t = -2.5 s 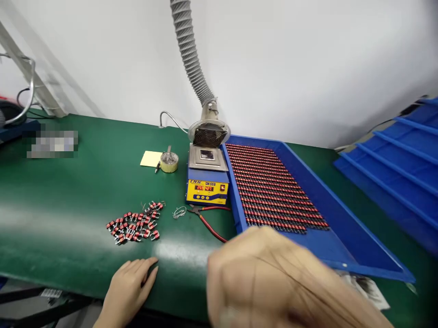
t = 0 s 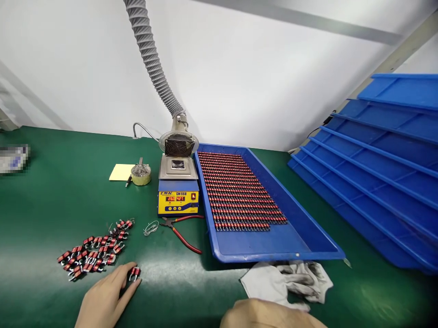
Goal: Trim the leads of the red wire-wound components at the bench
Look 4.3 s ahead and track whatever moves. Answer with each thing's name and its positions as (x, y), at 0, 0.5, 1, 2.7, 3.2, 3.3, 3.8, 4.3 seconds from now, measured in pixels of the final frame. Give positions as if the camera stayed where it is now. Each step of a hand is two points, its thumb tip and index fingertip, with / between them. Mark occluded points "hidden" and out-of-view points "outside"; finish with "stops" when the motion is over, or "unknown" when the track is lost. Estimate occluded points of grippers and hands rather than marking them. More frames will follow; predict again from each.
red wire-wound component: (135, 273) (135, 273) (135, 267) (171, 194) (168, 197) (169, 196) (171, 191) (173, 209)

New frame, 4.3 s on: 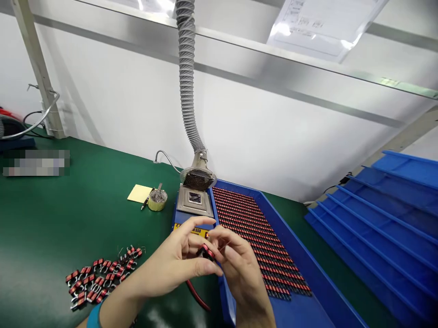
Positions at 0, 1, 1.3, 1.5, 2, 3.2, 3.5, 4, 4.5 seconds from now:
red wire-wound component: (208, 251) (198, 250) (190, 242) (189, 242) (186, 242) (187, 246) (187, 248) (188, 252) (187, 254)
left hand: (220, 267)/(216, 225) (211, 257)/(218, 233) (209, 240)/(209, 246) (210, 240)/(207, 254) (207, 237)/(206, 249) (205, 240)/(206, 251) (204, 248)/(209, 254) (207, 247)/(208, 256) (204, 245)/(208, 248)
right hand: (225, 243)/(213, 236) (215, 241)/(212, 252) (210, 242)/(208, 245) (208, 243)/(208, 246) (209, 245)/(211, 240) (213, 248)/(206, 240) (225, 238)/(218, 260) (214, 251)/(210, 252) (223, 247)/(218, 248)

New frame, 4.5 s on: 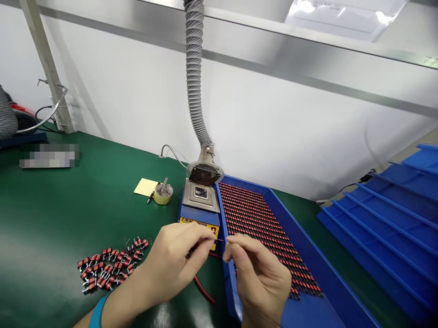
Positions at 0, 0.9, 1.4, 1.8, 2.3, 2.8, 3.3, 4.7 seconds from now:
red wire-wound component: (193, 249) (191, 248) hidden hidden hidden hidden (194, 250) (203, 228)
left hand: (210, 240)/(215, 244) (210, 242)/(215, 247) (213, 243)/(218, 250) (214, 247)/(219, 255) (214, 247)/(221, 253) (213, 245)/(219, 250) (214, 244)/(218, 253) (213, 237)/(216, 212)
right hand: (231, 244)/(226, 244) (225, 247)/(224, 242) (231, 242)/(228, 261) (225, 239)/(220, 261) (224, 245)/(219, 255) (221, 244)/(216, 249) (220, 247)/(217, 247) (210, 231)/(209, 215)

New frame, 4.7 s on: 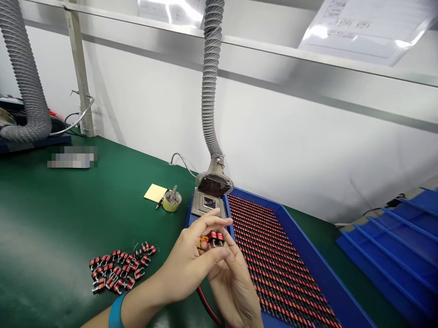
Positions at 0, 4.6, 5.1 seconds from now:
red wire-wound component: (216, 239) outside hidden
right hand: (224, 243)/(222, 226) (317, 316)/(316, 317) (328, 321)/(329, 325)

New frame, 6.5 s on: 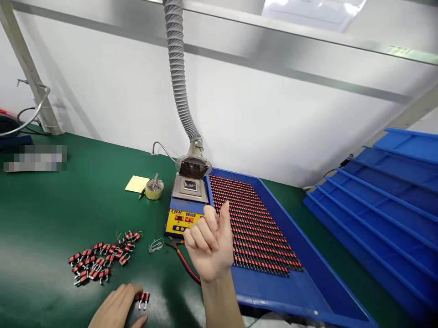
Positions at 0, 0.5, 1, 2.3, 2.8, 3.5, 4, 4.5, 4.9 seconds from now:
red wire-wound component: hidden (145, 301) hidden hidden hidden (146, 304) (184, 220) (184, 215) (180, 213)
right hand: (226, 201)/(214, 231) (221, 206)/(214, 239) (223, 208)/(213, 242) (188, 210)/(186, 239) (191, 208)/(189, 240) (200, 207)/(201, 238) (195, 210)/(191, 217) (186, 212)/(190, 216) (182, 213)/(187, 214)

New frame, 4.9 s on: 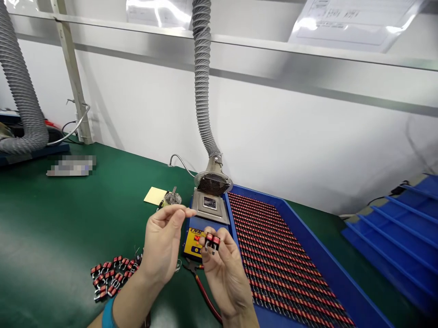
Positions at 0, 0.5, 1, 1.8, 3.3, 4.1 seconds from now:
red wire-wound component: (212, 241) (213, 252) (210, 254) (211, 253) (199, 244) (195, 242)
left hand: (192, 216)/(191, 209) (230, 270)/(226, 225) (226, 275)/(222, 220) (226, 266)/(230, 234) (215, 240)/(215, 253) (214, 237)/(214, 250)
right hand: (216, 241)/(219, 242) (233, 249)/(225, 239) (251, 242)/(244, 245) (224, 244)/(223, 249) (222, 251)/(221, 238) (219, 248)/(219, 244)

